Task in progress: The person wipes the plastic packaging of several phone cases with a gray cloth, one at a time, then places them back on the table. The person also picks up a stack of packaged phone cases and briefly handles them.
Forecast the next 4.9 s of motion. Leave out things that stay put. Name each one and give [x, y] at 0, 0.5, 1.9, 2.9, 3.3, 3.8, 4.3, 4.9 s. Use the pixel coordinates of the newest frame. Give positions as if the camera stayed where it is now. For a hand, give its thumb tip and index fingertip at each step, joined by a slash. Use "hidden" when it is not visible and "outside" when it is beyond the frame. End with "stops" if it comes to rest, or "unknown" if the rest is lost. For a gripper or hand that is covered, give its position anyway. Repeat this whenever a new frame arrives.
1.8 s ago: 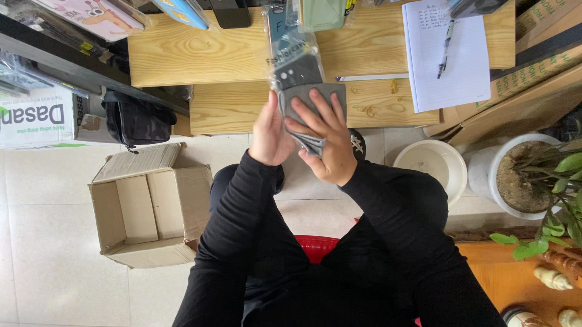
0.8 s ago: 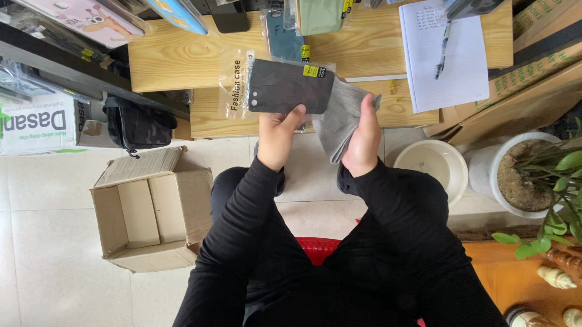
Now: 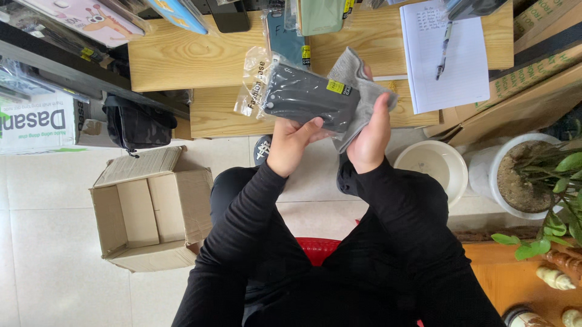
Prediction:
gray cloth: [360, 95] [326, 120] [356, 108] [367, 100] [291, 144] [328, 104] [359, 101] [301, 151]
black phone case in plastic sleeve: [305, 98] [291, 90] [291, 95] [327, 117] [286, 87] [318, 127] [331, 125] [281, 90]
left hand: [323, 121]/[328, 111] [277, 98]/[276, 86] [275, 101]/[290, 84] [311, 120]/[322, 99] [258, 97]/[285, 83] [308, 122]/[331, 103] [333, 128]/[326, 93] [269, 103]/[266, 71]
right hand: [385, 98]/[367, 72] [317, 134]/[323, 115] [369, 133]/[354, 90] [386, 91]/[380, 67] [275, 183]/[270, 144] [324, 132]/[320, 94] [378, 94]/[384, 82] [307, 174]/[290, 138]

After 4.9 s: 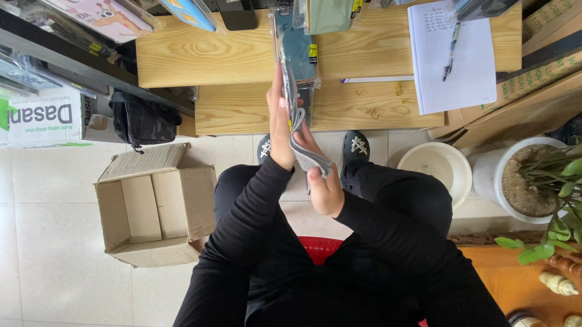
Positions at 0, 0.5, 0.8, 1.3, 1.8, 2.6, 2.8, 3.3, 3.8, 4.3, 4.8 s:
gray cloth: [307, 150] [345, 127] [361, 105] [326, 116] [324, 117] [354, 101] [323, 115] [343, 102] [320, 116] [323, 118] [351, 113]
black phone case in plastic sleeve: [288, 89] [333, 112] [346, 144] [315, 154] [316, 143] [317, 121] [313, 155] [321, 139] [315, 169] [313, 171] [315, 145]
left hand: [276, 102]/[273, 69] [327, 129]/[327, 89] [344, 141]/[344, 104] [325, 126]/[330, 113] [325, 135]/[329, 131] [322, 120]/[322, 94] [326, 115]/[335, 104] [325, 135]/[321, 92] [321, 136]/[324, 106] [325, 145]/[331, 119] [317, 139]/[317, 89]
right hand: [313, 172]/[296, 137] [355, 143]/[338, 105] [377, 127]/[358, 86] [332, 166]/[308, 119] [307, 161]/[298, 122] [376, 106]/[365, 102] [324, 158]/[305, 120] [346, 119]/[336, 98] [318, 166]/[295, 128] [318, 167]/[297, 129] [367, 122]/[343, 97]

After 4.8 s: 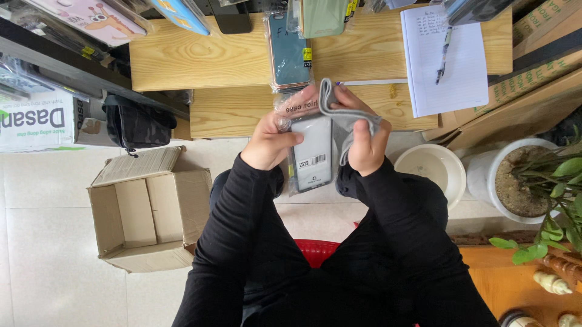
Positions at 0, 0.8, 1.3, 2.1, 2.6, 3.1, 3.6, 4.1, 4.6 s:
gray cloth: [346, 116] [329, 111] [346, 107] [325, 127] [325, 117] [350, 118] [337, 107] [352, 104] [322, 114]
black phone case in plastic sleeve: [310, 148] [320, 154] [325, 158] [307, 181] [310, 162] [307, 142] [322, 155] [327, 161] [315, 175]
left hand: [312, 143]/[312, 93] [319, 144]/[335, 105] [324, 154]/[334, 102] [323, 156]/[334, 127] [311, 149]/[321, 99] [303, 142]/[301, 82] [316, 150]/[322, 96] [327, 157]/[335, 105] [322, 150]/[326, 122]
right hand: [362, 125]/[338, 100] [330, 134]/[330, 98] [366, 98]/[357, 97] [308, 164]/[293, 133] [326, 143]/[312, 123] [372, 106]/[364, 99] [346, 124]/[332, 93] [370, 97]/[347, 84] [311, 155]/[294, 128]

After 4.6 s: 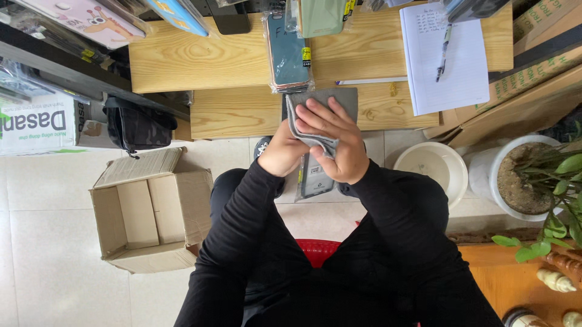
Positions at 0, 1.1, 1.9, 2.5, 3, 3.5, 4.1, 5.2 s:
gray cloth: [322, 114] [335, 132] [319, 123] [361, 96] [304, 132] [331, 105] [395, 91] [366, 58]
black phone case in plastic sleeve: [316, 174] [292, 120] [287, 100] [323, 122] [290, 85] [324, 148] [325, 124] [288, 53]
left hand: [323, 149]/[326, 121] [279, 96]/[260, 69] [288, 96]/[286, 93] [309, 113]/[318, 105] [258, 98]/[295, 84] [318, 116]/[339, 110] [331, 124]/[328, 101] [310, 98]/[279, 44]
right hand: [311, 154]/[295, 127] [312, 129]/[315, 121] [316, 142]/[310, 114] [373, 101]/[364, 81] [277, 171]/[270, 140] [325, 127]/[322, 93] [436, 76]/[411, 60] [402, 49]/[373, 43]

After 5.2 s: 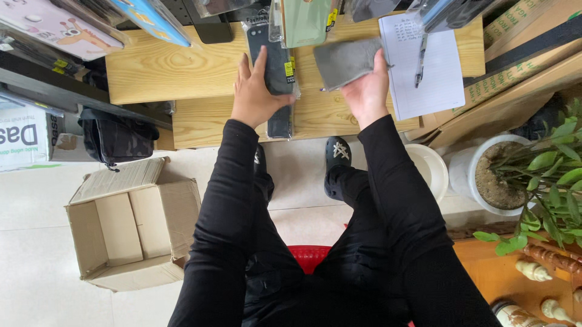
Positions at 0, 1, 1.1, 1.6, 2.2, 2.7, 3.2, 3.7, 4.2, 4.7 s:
black phone case in plastic sleeve: [271, 59] [271, 64] [276, 72] hidden hidden hidden hidden hidden hidden hidden
stack of packaged phone cases: [276, 68] [269, 67] [273, 74] [260, 76] [255, 46] [234, 93] [250, 111] [249, 109] [252, 104] [259, 105]
left hand: [294, 103]/[262, 50] [273, 70]/[257, 70] [277, 78]/[264, 77] [286, 103]/[243, 58] [283, 77]/[251, 45] [230, 88]/[264, 81] [243, 115]/[275, 106] [235, 117]/[262, 116] [246, 116]/[267, 120] [248, 119]/[269, 122]
right hand: [382, 54]/[354, 48] [284, 78]/[291, 74] [287, 91]/[291, 84] [279, 107]/[292, 61] [268, 84]/[277, 70] [270, 115]/[262, 85] [282, 139]/[292, 102] [293, 132]/[297, 102] [293, 128]/[274, 121] [280, 144]/[284, 118]

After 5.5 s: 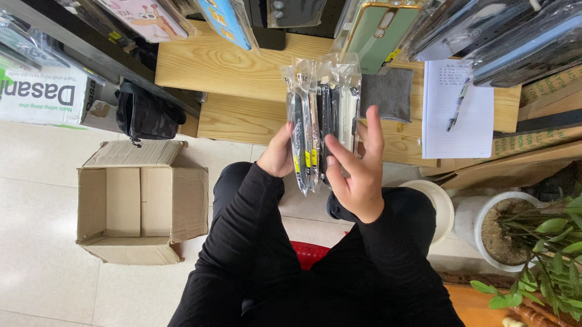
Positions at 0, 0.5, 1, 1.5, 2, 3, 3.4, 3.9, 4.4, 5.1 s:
stack of packaged phone cases: [323, 123] [326, 123] [323, 122] [319, 124] [314, 121] [269, 132] [257, 140] [282, 120] [309, 141] [301, 148]
small yellow rubber band: [399, 127] [399, 127] [399, 127] [399, 127] [399, 127] [399, 127] [389, 126] [373, 124] [350, 120] [355, 128]
left hand: [292, 124]/[310, 131] [299, 124]/[315, 130] [297, 118]/[317, 126] [297, 118]/[323, 120] [294, 122]/[321, 119] [241, 149]/[256, 129] [233, 172]/[248, 141] [253, 140]/[273, 122] [285, 142]/[302, 132] [276, 150]/[292, 145]
right hand: [333, 158]/[326, 143] [317, 165]/[327, 147] [326, 159]/[314, 148] [322, 163]/[304, 154] [301, 183]/[299, 158] [410, 148]/[409, 151] [389, 95]/[391, 93] [379, 144]/[379, 144] [348, 121]/[352, 114] [358, 126]/[361, 120]

